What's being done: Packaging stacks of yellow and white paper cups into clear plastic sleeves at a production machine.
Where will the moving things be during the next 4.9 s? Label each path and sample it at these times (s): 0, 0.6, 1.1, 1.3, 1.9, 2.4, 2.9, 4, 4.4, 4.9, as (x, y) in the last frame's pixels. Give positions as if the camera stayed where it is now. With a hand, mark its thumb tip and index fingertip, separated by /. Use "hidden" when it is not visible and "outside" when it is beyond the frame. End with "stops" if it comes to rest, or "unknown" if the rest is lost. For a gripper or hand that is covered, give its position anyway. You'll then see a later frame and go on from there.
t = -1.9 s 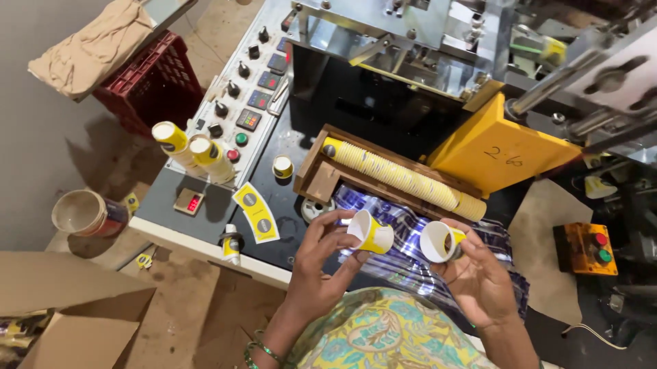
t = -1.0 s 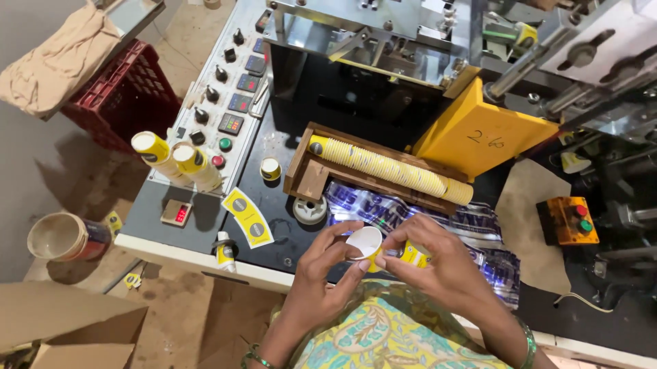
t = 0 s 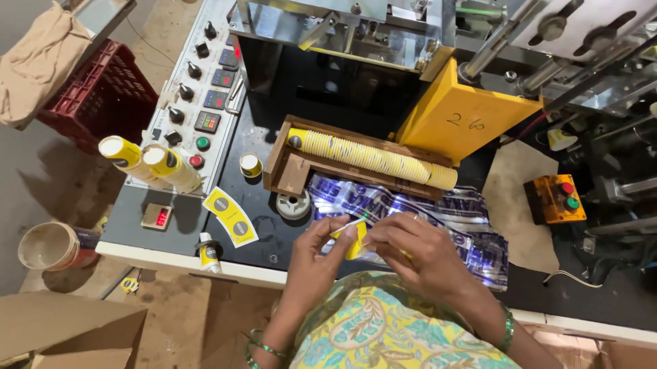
yellow and white paper cup: (352, 239) (361, 232) (276, 198) (289, 194) (223, 255) (207, 220) (253, 177) (243, 172) stops
yellow and white paper cup: (404, 252) (424, 252) (442, 251) (407, 257) (327, 250) (278, 239) (334, 230) (308, 220) (283, 194) hidden
torn white paper scrap: hidden (373, 247) (415, 229) (374, 247) (309, 258) (258, 248) stops
left hand: (351, 231)/(351, 233) (351, 216)/(354, 229) (256, 193)/(265, 195) (263, 192)/(277, 188) (205, 259)/(206, 256) (210, 223)/(201, 223) (256, 182)/(244, 155) (251, 175)/(252, 143) (288, 202)/(271, 154) (214, 204)/(223, 188)
right hand: (377, 252)/(370, 236) (388, 256)/(385, 246) (424, 241)/(426, 231) (393, 244)/(388, 234) (305, 253)/(306, 247) (257, 238)/(262, 233) (315, 213)/(313, 203) (295, 194)/(288, 196) (288, 176)/(284, 167) (306, 176)/(311, 161)

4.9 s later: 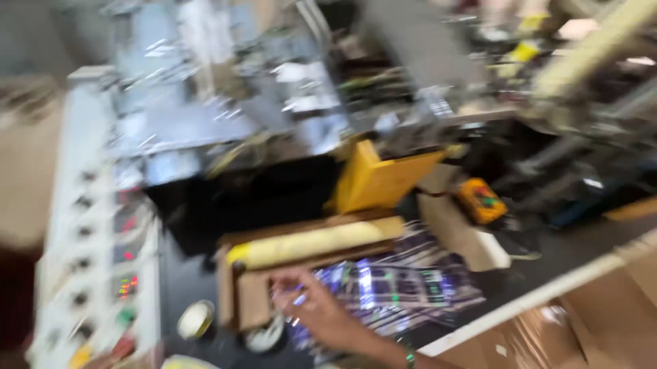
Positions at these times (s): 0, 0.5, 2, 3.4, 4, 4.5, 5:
clear plastic sleeve with blue print: hidden hidden hidden (386, 285) (372, 296) (387, 296) (403, 309)
right hand: (280, 305)/(276, 281) (297, 300)/(294, 283) (358, 298)/(355, 283) (398, 301)/(401, 278) (431, 275)/(426, 252) (441, 289)/(425, 274) (421, 297)/(413, 291)

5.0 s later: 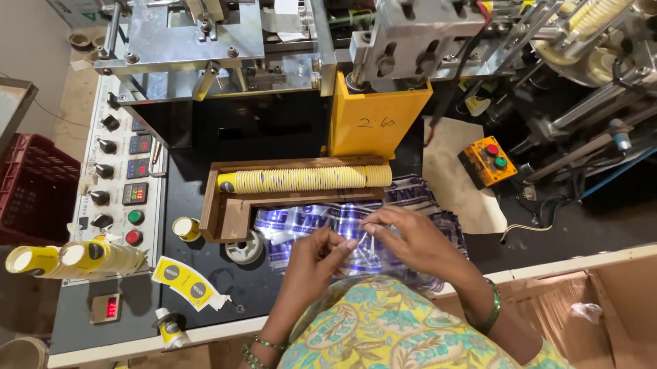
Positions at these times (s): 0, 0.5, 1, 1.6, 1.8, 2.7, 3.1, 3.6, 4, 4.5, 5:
clear plastic sleeve with blue print: (354, 241) (361, 240) (360, 242) (357, 245) (356, 246) (358, 254) (352, 252) (358, 243) (337, 243) (344, 251) (361, 241)
left hand: (351, 243)/(346, 250) (353, 241)/(345, 248) (351, 243)/(347, 244) (345, 242)/(343, 245) (345, 243)/(339, 252) (356, 253)/(349, 255) (359, 249)/(339, 255) (356, 235)/(355, 229) (321, 226)/(319, 227) (336, 223)/(331, 223) (340, 212)/(337, 212)
right hand: (369, 230)/(367, 226) (375, 222)/(375, 216) (375, 225)/(374, 220) (371, 231)/(368, 226) (369, 234)/(367, 227) (359, 240)/(355, 205) (361, 243)/(361, 233) (367, 235)/(373, 239) (353, 243)/(361, 246) (381, 179)/(381, 167) (350, 188)/(349, 164)

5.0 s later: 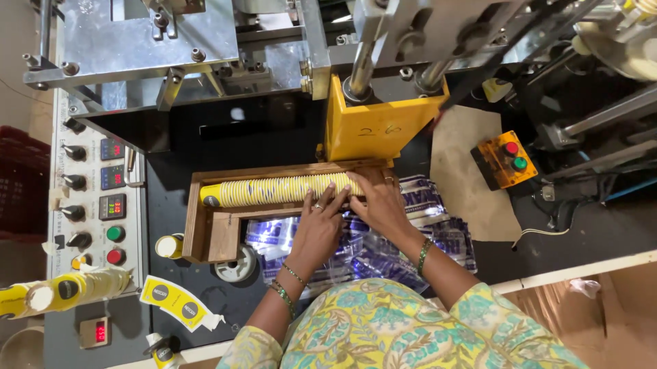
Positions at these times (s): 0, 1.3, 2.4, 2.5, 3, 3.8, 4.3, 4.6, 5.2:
long stack of yellow paper cups: (279, 191) (358, 340) (376, 327) (379, 347) outside outside outside outside outside
clear plastic sleeve with blue print: (364, 258) (295, 263) (316, 246) (246, 233) (287, 205) (359, 300) (324, 309) (393, 302) (370, 292)
short stack of yellow paper cups: (378, 181) (391, 180) stops
left hand: (340, 226)/(337, 225) (293, 202)/(301, 191) (359, 273)/(362, 273) (257, 212)/(260, 207) (265, 163)/(271, 153) (400, 332)/(404, 319) outside outside/(347, 281) (405, 308)/(410, 280)
right hand: (352, 200)/(350, 172) (331, 241)/(323, 157) (370, 206)/(346, 173) (372, 217)/(342, 180) (344, 238)/(309, 216) (430, 351)/(427, 308) (399, 306)/(382, 279) (455, 282)/(457, 271) (488, 324)/(481, 297)

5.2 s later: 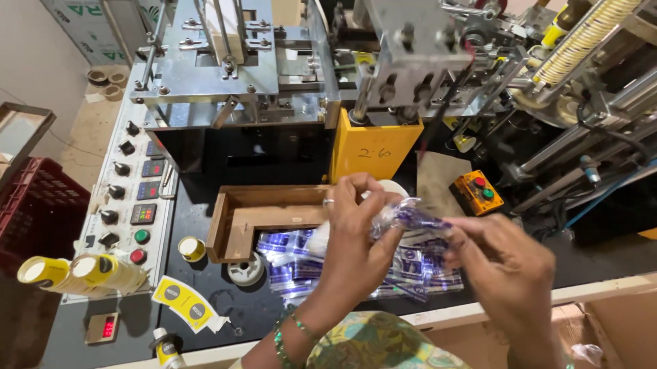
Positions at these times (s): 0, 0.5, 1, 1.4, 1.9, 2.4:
long stack of yellow paper cups: (354, 223) (511, 208) (391, 264) (382, 267) (380, 273) outside
clear plastic sleeve with blue print: (375, 220) (495, 210) (391, 264) (380, 261) (379, 269) outside
left hand: (398, 230)/(401, 205) (365, 218)/(368, 213) (399, 240)/(389, 226) (372, 220)/(367, 210) (370, 236)/(374, 223) (255, 350)/(245, 316)
right hand: (452, 233)/(446, 214) (385, 238)/(379, 223) (415, 223)/(413, 226) (389, 233)/(392, 219) (383, 214)/(378, 208) unknown

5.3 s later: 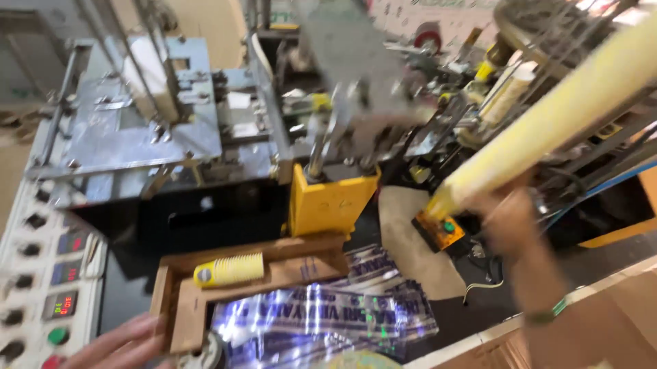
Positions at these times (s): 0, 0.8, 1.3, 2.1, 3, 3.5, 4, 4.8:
long stack of yellow paper cups: (539, 123) (315, 260) (309, 265) (278, 272) stops
clear plastic sleeve with blue print: (318, 311) (318, 311) (318, 311) (318, 311) (318, 311) (334, 325) (331, 317) (323, 340)
left hand: (182, 355)/(176, 335) outside (283, 320)/(279, 320) (312, 274)/(305, 257) (313, 291)/(307, 276) (296, 344)/(298, 334) (290, 351)/(284, 343) outside
right hand: (477, 198)/(479, 182) (270, 291)/(270, 282) (368, 256)/(371, 244) (335, 279)/(340, 267) (341, 279)/(340, 265) (375, 350)/(379, 332) (379, 299)/(376, 290) (410, 303)/(404, 294)

